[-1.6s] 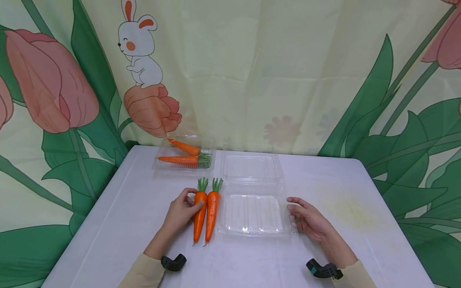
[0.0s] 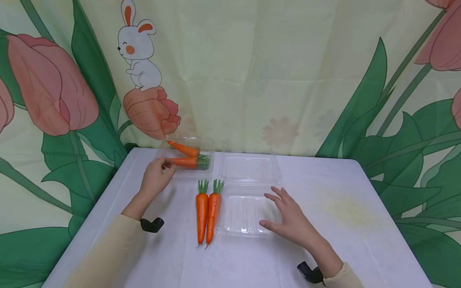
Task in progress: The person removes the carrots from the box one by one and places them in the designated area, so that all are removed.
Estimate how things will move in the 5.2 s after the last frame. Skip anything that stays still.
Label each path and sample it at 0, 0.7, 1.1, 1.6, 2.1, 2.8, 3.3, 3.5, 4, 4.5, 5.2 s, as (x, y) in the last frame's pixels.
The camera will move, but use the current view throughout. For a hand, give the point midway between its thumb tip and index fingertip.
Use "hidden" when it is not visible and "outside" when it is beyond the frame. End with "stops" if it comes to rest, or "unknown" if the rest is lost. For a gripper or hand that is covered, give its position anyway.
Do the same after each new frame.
empty clear plastic clamshell box: (251, 201) (252, 202) (257, 201) (271, 202) (283, 203) (302, 206) (319, 207) (326, 207) (335, 208) (343, 208) (350, 208)
clear plastic clamshell box: (184, 158) (185, 158) (188, 158) (195, 158) (204, 159) (217, 160) (229, 160) (234, 160) (243, 162) (251, 166) (259, 175)
orange carrot with green top: (184, 162) (185, 162) (187, 162) (194, 162) (203, 163) (215, 164) (227, 165) (232, 164) (242, 167) (250, 171) (257, 180)
orange carrot with green top: (187, 150) (187, 150) (189, 150) (196, 150) (205, 151) (216, 151) (228, 152) (233, 152) (241, 154) (250, 159) (256, 166)
left hand: (174, 166) (170, 152) (172, 153) (180, 153) (190, 153) (203, 154) (216, 155) (221, 156) (231, 158) (239, 163) (246, 172)
right hand: (265, 210) (249, 238) (255, 237) (272, 240) (291, 245) (318, 250) (332, 249) (338, 248) (352, 248) (365, 249) (374, 250)

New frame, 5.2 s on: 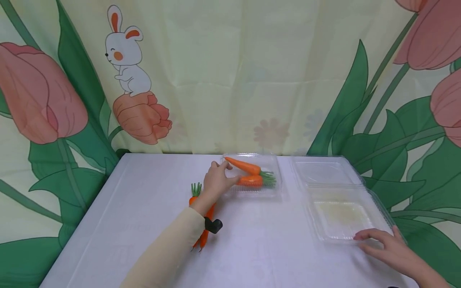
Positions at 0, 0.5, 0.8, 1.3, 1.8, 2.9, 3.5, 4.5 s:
clear plastic clamshell box: (251, 176) (254, 184) (256, 191) (255, 199) (256, 200) (253, 202) stops
orange carrot with green top: (249, 181) (254, 190) (255, 197) (253, 207) (253, 207) (252, 210) (252, 213) (254, 216)
orange carrot with green top: (248, 167) (252, 176) (253, 182) (251, 191) (252, 190) (250, 193) stops
left hand: (238, 174) (242, 183) (241, 191) (234, 198) (221, 210) (223, 220) (223, 224) (224, 230)
right hand: (363, 245) (361, 239) (364, 222) (327, 211) (297, 218) (294, 221) stops

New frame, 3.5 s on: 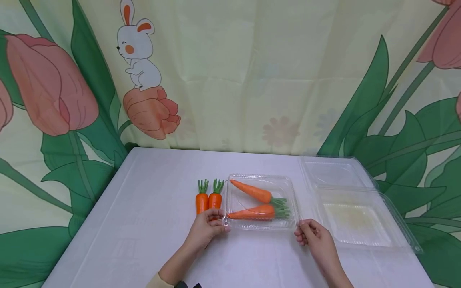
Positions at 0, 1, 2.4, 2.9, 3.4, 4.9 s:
orange carrot with green top: (260, 213) (262, 216) (260, 228) stops
orange carrot with green top: (258, 194) (256, 195) (255, 206) stops

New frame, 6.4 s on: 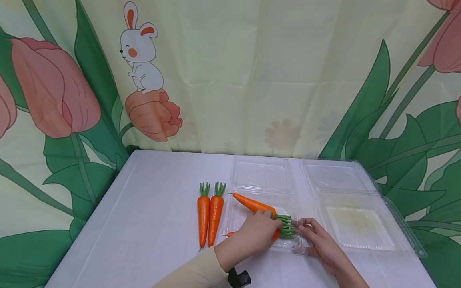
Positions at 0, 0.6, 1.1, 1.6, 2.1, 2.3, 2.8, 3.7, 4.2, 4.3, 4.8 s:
orange carrot with green top: (261, 232) (261, 232) (261, 233) (263, 231) (267, 225) (265, 224) (256, 221) (233, 217) (215, 214) (213, 215) (197, 213)
left hand: (279, 236) (279, 235) (279, 235) (280, 234) (281, 224) (278, 220) (264, 209) (236, 203) (218, 200) (215, 201) (197, 198)

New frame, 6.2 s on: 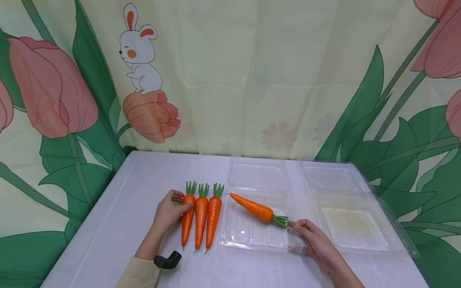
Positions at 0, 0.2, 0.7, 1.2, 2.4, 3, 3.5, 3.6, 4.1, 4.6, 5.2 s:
left hand: (189, 201) (188, 201) (186, 200) (195, 196) (259, 206) (275, 217) (275, 217) (275, 217) (275, 216) (278, 213) (276, 202)

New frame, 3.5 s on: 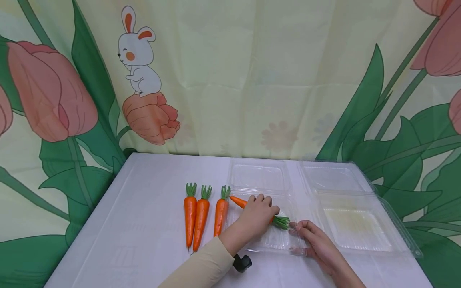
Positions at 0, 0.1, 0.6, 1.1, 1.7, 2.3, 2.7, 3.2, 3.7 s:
orange carrot with green top: (259, 211) (259, 211) (258, 211) (263, 211) (266, 213) (249, 205) (233, 205) (211, 208) (194, 212)
left hand: (276, 218) (276, 218) (275, 217) (279, 214) (276, 203) (251, 188) (234, 188) (212, 192) (195, 195)

